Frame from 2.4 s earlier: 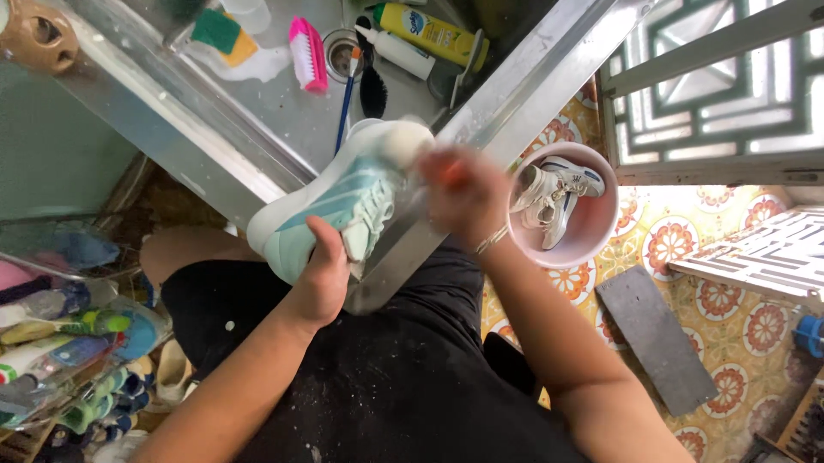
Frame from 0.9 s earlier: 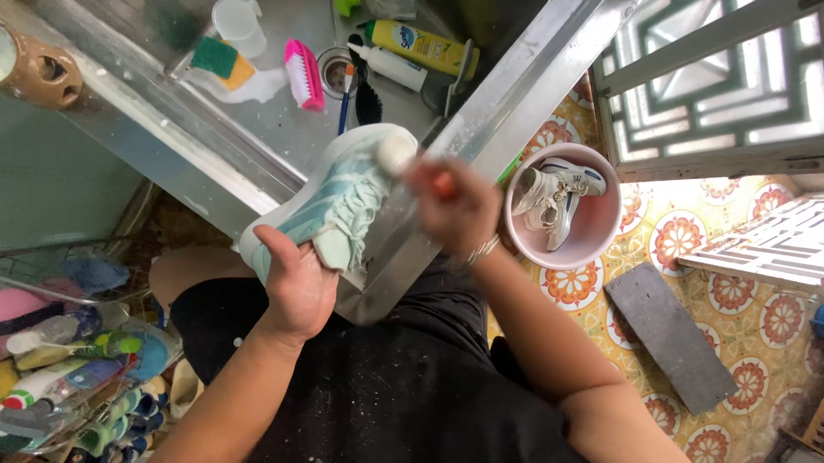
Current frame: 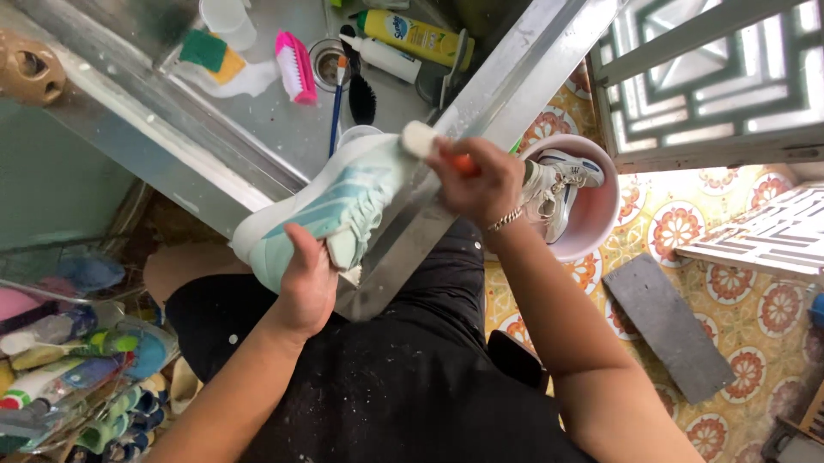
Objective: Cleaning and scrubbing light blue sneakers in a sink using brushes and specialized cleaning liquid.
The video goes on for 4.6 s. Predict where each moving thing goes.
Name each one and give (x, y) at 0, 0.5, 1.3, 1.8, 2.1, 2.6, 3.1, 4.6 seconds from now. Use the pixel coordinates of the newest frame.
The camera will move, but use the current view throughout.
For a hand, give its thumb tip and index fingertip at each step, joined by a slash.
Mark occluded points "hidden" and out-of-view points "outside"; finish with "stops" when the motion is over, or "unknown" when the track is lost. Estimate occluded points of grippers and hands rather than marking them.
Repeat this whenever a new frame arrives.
light blue sneaker: (327, 211) (323, 158) (271, 146) (247, 118) (254, 114) (385, 121) (397, 118) (401, 117)
orange-handled shoe brush: (442, 153) (419, 145) hidden hidden hidden (426, 174) (458, 152) (455, 150)
left hand: (289, 222)/(358, 188) (181, 201)/(319, 144) (245, 196)/(280, 172) (212, 153)/(274, 128) (221, 151)/(275, 126) (362, 123)/(369, 114) (372, 128)/(390, 123) (377, 135)/(391, 127)
right hand: (430, 151)/(445, 153) (415, 163)/(413, 151) (332, 185)/(320, 170) (369, 159)/(369, 151) (358, 152)/(366, 147) (419, 178)/(425, 165) (449, 160)/(452, 158) (443, 176)/(443, 163)

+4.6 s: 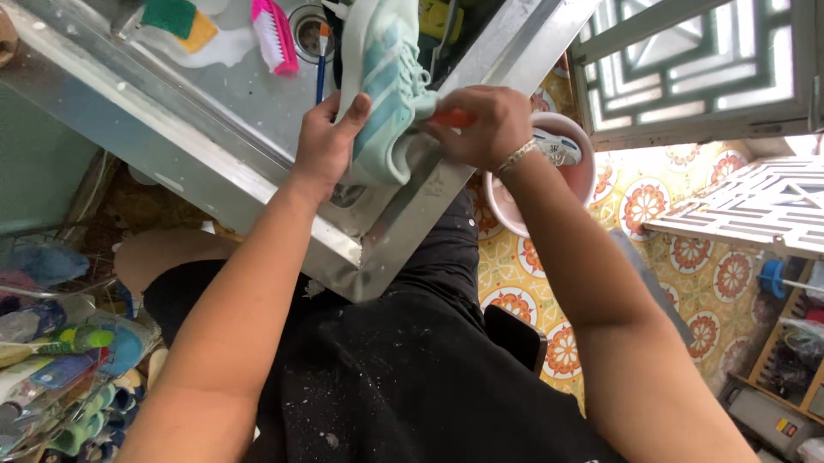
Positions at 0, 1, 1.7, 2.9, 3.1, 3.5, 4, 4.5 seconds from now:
orange-handled shoe brush: (440, 118) (407, 175) (446, 133) (405, 176) (410, 174) (404, 159) (416, 176) (415, 182)
left hand: (361, 101)/(373, 96) (367, 98)/(376, 92) (369, 106)/(375, 90) (374, 97)/(366, 76) (371, 93)/(363, 69) (368, 90)/(360, 67) (376, 94)/(369, 69) (372, 92)/(372, 69)
right hand: (429, 146)/(429, 133) (406, 167)/(412, 157) (423, 144)/(434, 137) (417, 165)/(420, 181) (419, 164)/(425, 170) (409, 164)/(413, 177) (416, 173)/(422, 180) (401, 184)/(410, 181)

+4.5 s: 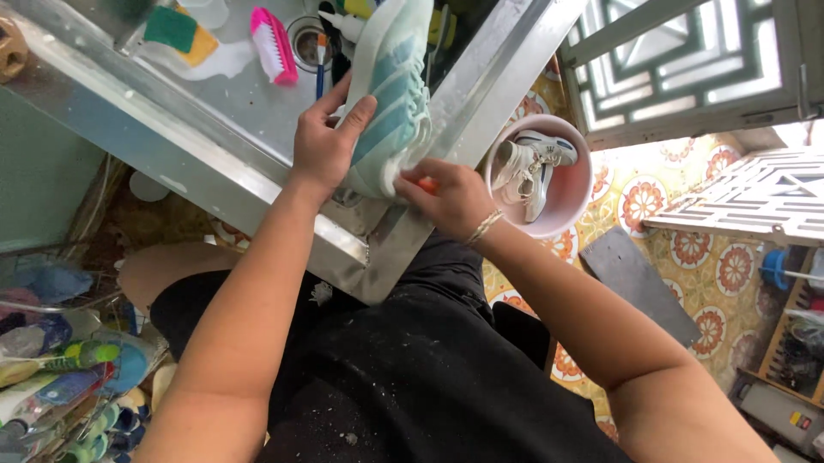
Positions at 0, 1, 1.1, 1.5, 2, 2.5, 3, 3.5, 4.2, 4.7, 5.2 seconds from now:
orange-handled shoe brush: (415, 184) (405, 170) (414, 141) (406, 167) (417, 166) (440, 134) (418, 163) (447, 126) (434, 135) (427, 155) (431, 132)
left hand: (371, 98)/(370, 77) (368, 101)/(381, 102) (367, 102)/(381, 111) (364, 98)/(377, 106) (357, 96)/(378, 107) (358, 100)/(380, 111) (360, 103)/(378, 115) (363, 104)/(377, 106) (360, 100)/(372, 122) (362, 103)/(372, 129) (359, 99)/(363, 133)
right hand: (401, 186)/(410, 183) (411, 165)/(407, 156) (418, 149)/(417, 141) (409, 146)/(401, 164) (405, 170)/(408, 163) (431, 145)/(433, 135) (415, 164)/(416, 159) (441, 145)/(445, 133) (428, 146)/(428, 138) (423, 160)/(423, 145) (426, 152)/(423, 136)

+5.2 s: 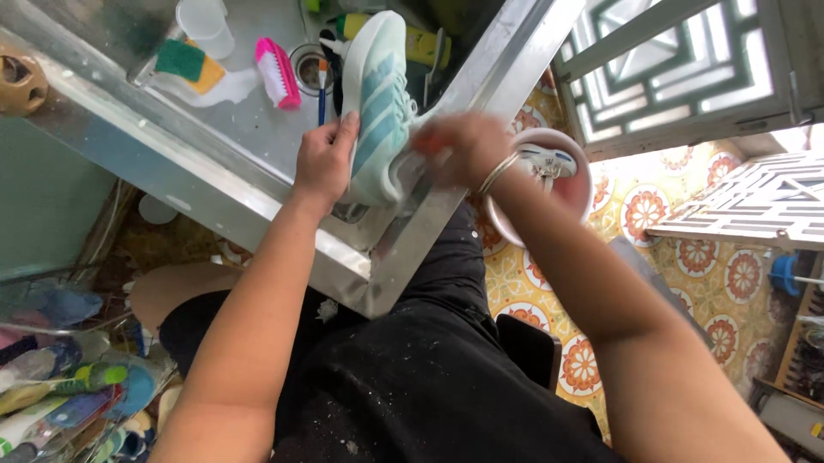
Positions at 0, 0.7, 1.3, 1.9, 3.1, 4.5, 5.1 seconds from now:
light blue sneaker: (377, 109) (385, 113) (386, 114) (386, 116) (382, 114) (296, 91) (319, 223)
orange-handled shoe brush: (425, 143) (406, 185) (408, 187) (411, 190) (409, 183) (377, 109) (338, 171)
left hand: (354, 113)/(359, 146) (353, 114)/(366, 136) (357, 116)/(368, 136) (357, 118)/(360, 147) (351, 114)/(363, 141) (251, 112)/(312, 98) (330, 255)/(310, 216)
right hand: (420, 162)/(417, 147) (411, 177)/(405, 170) (411, 190)/(405, 178) (411, 186)/(409, 176) (418, 190)/(410, 172) (387, 114)/(390, 133) (372, 222)/(338, 183)

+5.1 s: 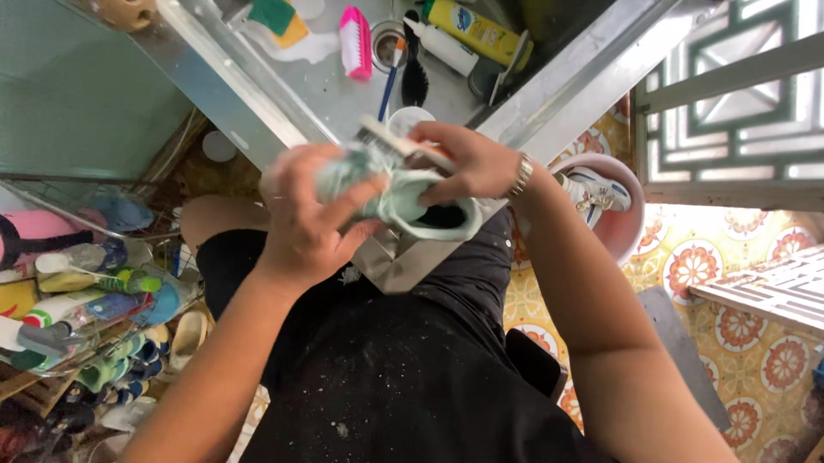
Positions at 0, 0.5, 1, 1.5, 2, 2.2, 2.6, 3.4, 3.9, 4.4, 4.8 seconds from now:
light blue sneaker: (380, 190) (356, 182) (363, 175) (365, 175) (363, 181) (363, 176) (374, 189) (317, 174) (293, 100) (274, 90) (190, 76)
orange-handled shoe brush: (409, 147) (473, 117) (430, 194) (445, 184) (446, 188) (430, 201) (460, 105) (423, 164) (427, 134) (459, 175) (470, 164)
left hand: (382, 222)/(379, 180) (386, 203)/(379, 182) (386, 196)/(381, 194) (388, 197)/(385, 193) (392, 204)/(384, 203) (384, 203)/(380, 202) (403, 215)/(402, 198) (352, 218)/(353, 210) (343, 165)/(270, 97) (298, 188)/(270, 85) (189, 147)/(276, 72)
right hand: (427, 204)/(405, 158) (479, 135)/(478, 112) (423, 202)/(437, 195) (436, 187)/(450, 181) (435, 192)/(448, 185) (423, 209)/(434, 198) (424, 131)/(459, 106) (416, 220)/(408, 170) (400, 198)/(400, 144) (456, 194)/(463, 166) (466, 179)/(471, 154)

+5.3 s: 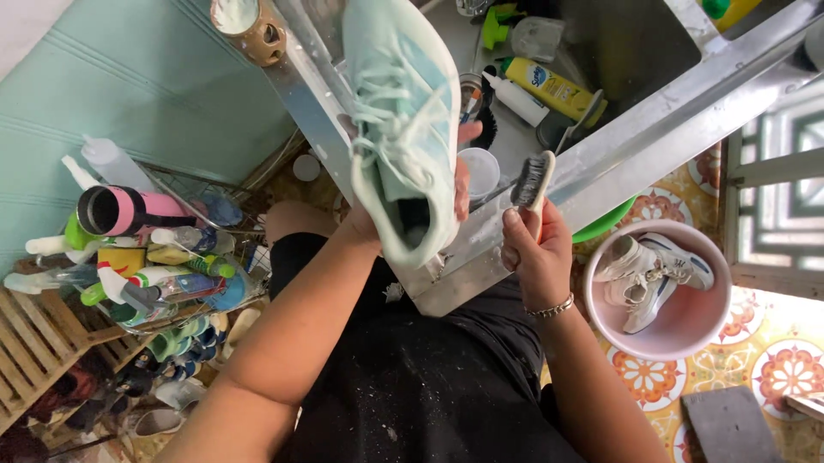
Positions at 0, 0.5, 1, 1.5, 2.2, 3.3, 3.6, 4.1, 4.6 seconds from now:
light blue sneaker: (402, 122) (416, 207) (421, 242) (402, 228) (370, 224) (439, 237) (447, 217) stops
orange-handled shoe brush: (530, 203) (517, 194) (571, 145) (489, 148) (476, 158) stops
small white squeeze bottle: (518, 100) (518, 100) (518, 100) (518, 100) (501, 127) (563, 278) (501, 288) (469, 286) (456, 286)
left hand: (301, 155)/(399, 147) (378, 177)/(445, 212) (391, 205)/(430, 222) (362, 255)/(413, 219) (337, 248)/(340, 193) (390, 266)/(429, 198) (457, 284)/(490, 244) (445, 254)/(456, 246) (427, 264)/(454, 235)
right hand: (510, 213)/(515, 210) (514, 208)/(519, 188) (558, 154)/(572, 144) (488, 161)/(490, 153) (503, 142)/(508, 118) (531, 294)/(567, 253) (475, 310)/(497, 266) (437, 303)/(471, 255) (451, 327)/(440, 278)

